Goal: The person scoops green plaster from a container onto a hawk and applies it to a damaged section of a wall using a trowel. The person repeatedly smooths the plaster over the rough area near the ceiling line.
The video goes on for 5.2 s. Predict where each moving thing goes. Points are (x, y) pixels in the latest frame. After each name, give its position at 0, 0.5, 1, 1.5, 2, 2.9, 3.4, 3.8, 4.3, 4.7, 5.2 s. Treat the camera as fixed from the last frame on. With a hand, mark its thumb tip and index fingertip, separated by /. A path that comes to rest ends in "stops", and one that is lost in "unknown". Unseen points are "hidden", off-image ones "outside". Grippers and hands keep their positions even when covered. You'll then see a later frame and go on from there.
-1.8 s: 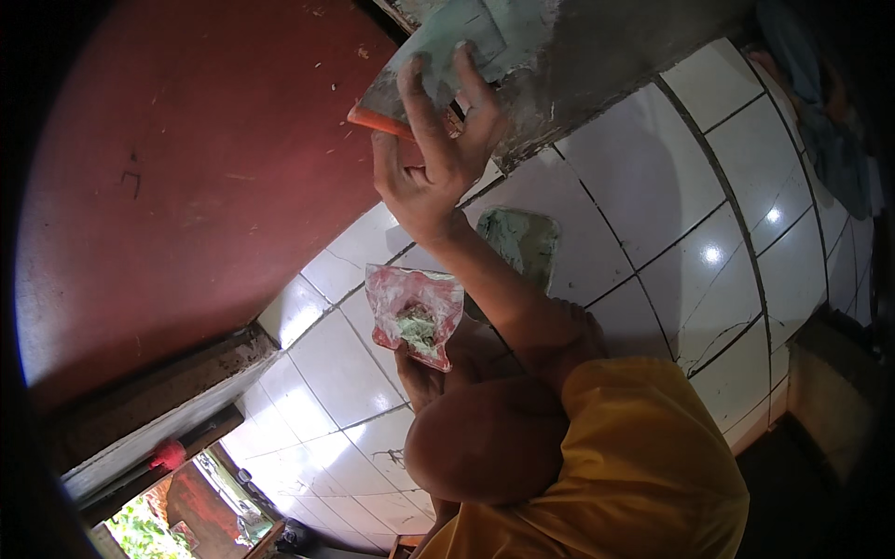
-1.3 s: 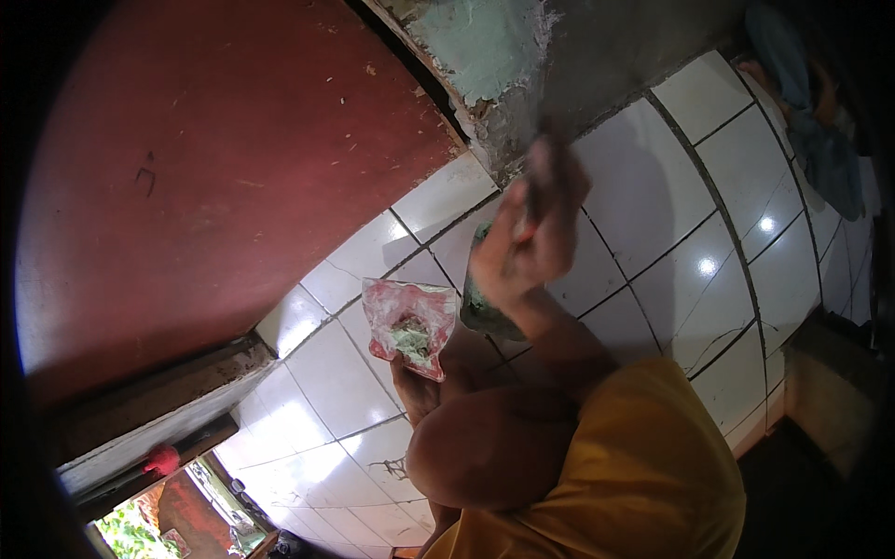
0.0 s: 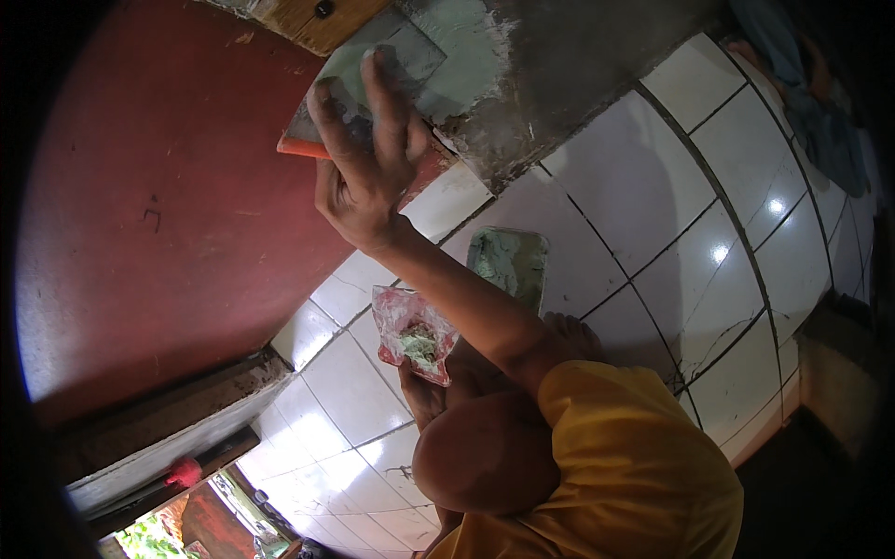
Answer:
metal scraper with orange grip: (359, 87) (430, 198) (496, 14) (494, 245) (482, 291) (407, 313) (402, 332) (434, 303) (554, 74) (473, 82) (393, 82)
red plaster-smeared hawk board: (414, 333) (417, 331) (417, 334) (450, 342) (436, 327) (435, 359) (431, 364) (390, 338) (406, 337) stops
left hand: (407, 358)/(416, 341) (409, 361)/(414, 342) (407, 361)/(412, 341) (404, 326)/(420, 309) (398, 311)/(415, 295) (378, 307)/(405, 305) (382, 326)/(398, 317) (349, 329)/(369, 314) (392, 362)/(382, 343) stops
right hand: (343, 135)/(316, 91) (458, 215)/(462, 194) (515, 8)/outside (489, 227)/(465, 197) (475, 279)/(448, 255) (406, 302)/(377, 275) (402, 323)/(369, 303) (445, 274)/(423, 245) (554, 126)/(551, 97) (454, 117)/(465, 74) (377, 119)/(394, 52)

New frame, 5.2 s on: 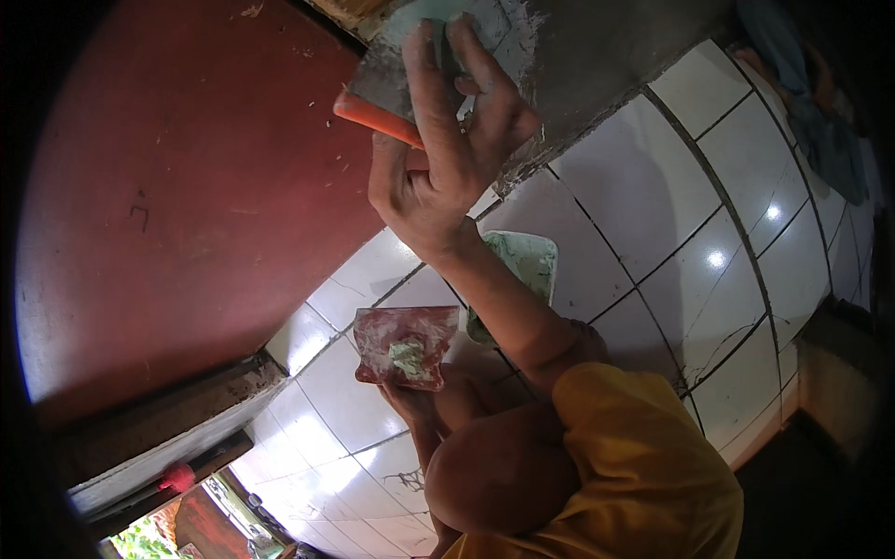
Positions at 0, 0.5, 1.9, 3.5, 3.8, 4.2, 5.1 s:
metal scraper with orange grip: (417, 67) (399, 60) (369, 83) (471, 75) (389, 84) (349, 117) (486, 249)
red plaster-smeared hawk board: (406, 344) (407, 342) (403, 342) (406, 343) (407, 343) (407, 343) (486, 340)
left hand: (390, 373)/(382, 354) (390, 368)/(386, 346) (391, 367)/(391, 349) (387, 369)/(390, 349) (384, 370)/(388, 346) (385, 369)/(387, 344) (429, 348)/(438, 321)
right hand: (394, 109)/(422, 31) (371, 119)/(398, 20) (352, 153)/(345, 69) (474, 82)/(479, 47) (382, 112)/(361, 96) (344, 174)/(319, 162) (504, 224)/(473, 206)

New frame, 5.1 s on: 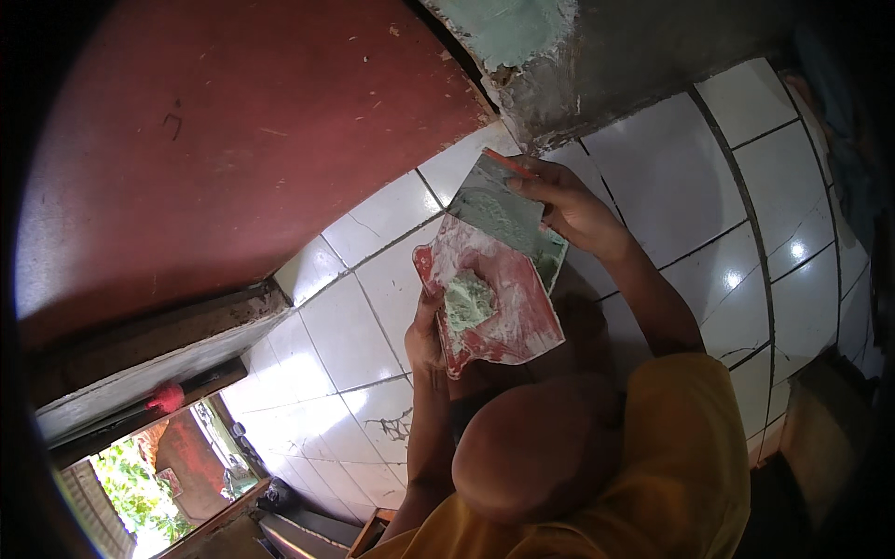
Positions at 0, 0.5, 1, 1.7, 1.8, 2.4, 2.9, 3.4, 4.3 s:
metal scraper with orange grip: (501, 203) (499, 221) (530, 224) (458, 218) (452, 219) (462, 208) (522, 232) (511, 179) (520, 217)
red plaster-smeared hawk board: (488, 296) (479, 294) (416, 284) (446, 268) (440, 267) (431, 257) (414, 259) (441, 284) (444, 322)
left hand: (430, 294)/(445, 270) (423, 302)/(439, 277) (392, 312)/(404, 287) (426, 314)/(438, 306) (423, 311)/(431, 305) (430, 305)/(433, 291) (383, 295)/(384, 271) (393, 298)/(411, 275) (403, 294)/(422, 272)
right hand: (521, 180)/(494, 160) (512, 204)/(492, 194) (543, 207)/(531, 184) (509, 242)/(493, 227) (502, 243)/(489, 230) (497, 234)/(485, 214) (535, 241)/(533, 225) (533, 192)/(536, 174) (520, 195)/(503, 167)

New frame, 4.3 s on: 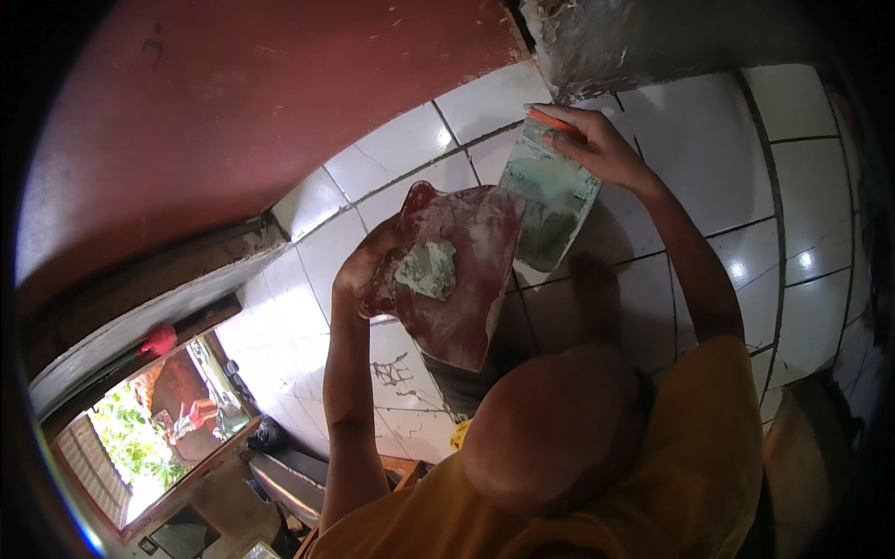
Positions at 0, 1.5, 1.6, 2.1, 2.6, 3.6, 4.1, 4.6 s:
metal scraper with orange grip: (547, 162) (726, 19) outside outside outside (501, 54) outside outside
red plaster-smeared hawk board: (450, 268) (437, 224) stops
left hand: (407, 233)/(430, 211) (402, 245)/(419, 223) stops
right hand: (550, 138)/(534, 106) (721, 68)/(735, 49) (694, 44)/(707, 15) outside outside (501, 91)/(506, 40) outside outside

